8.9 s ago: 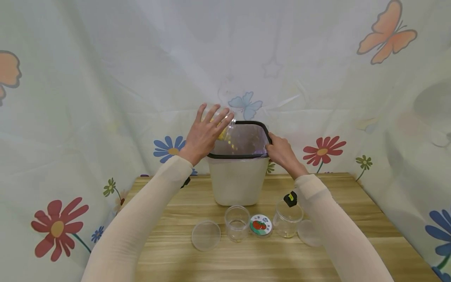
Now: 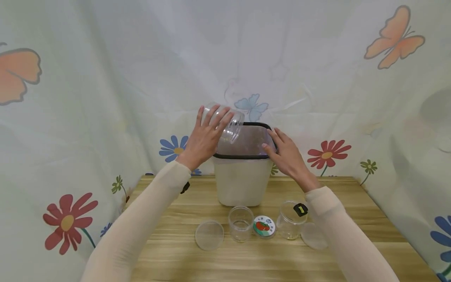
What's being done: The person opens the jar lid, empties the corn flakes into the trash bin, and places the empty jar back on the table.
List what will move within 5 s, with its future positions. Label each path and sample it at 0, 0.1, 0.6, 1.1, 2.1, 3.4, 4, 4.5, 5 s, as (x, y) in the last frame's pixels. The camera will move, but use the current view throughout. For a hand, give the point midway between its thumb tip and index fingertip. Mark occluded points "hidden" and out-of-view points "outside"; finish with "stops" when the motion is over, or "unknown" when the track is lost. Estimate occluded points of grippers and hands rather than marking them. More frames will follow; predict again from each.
clear plastic jar: (225, 123) (225, 124) (221, 126) (213, 129) (196, 145) (194, 179) (195, 193) (197, 197) (199, 202)
left hand: (227, 126) (226, 125) (220, 127) (212, 132) (197, 148) (197, 179) (197, 192) (198, 197) (201, 200)
right hand: (268, 138) (267, 139) (263, 147) (260, 160) (260, 176) (259, 203) (257, 210) (257, 213) (256, 216)

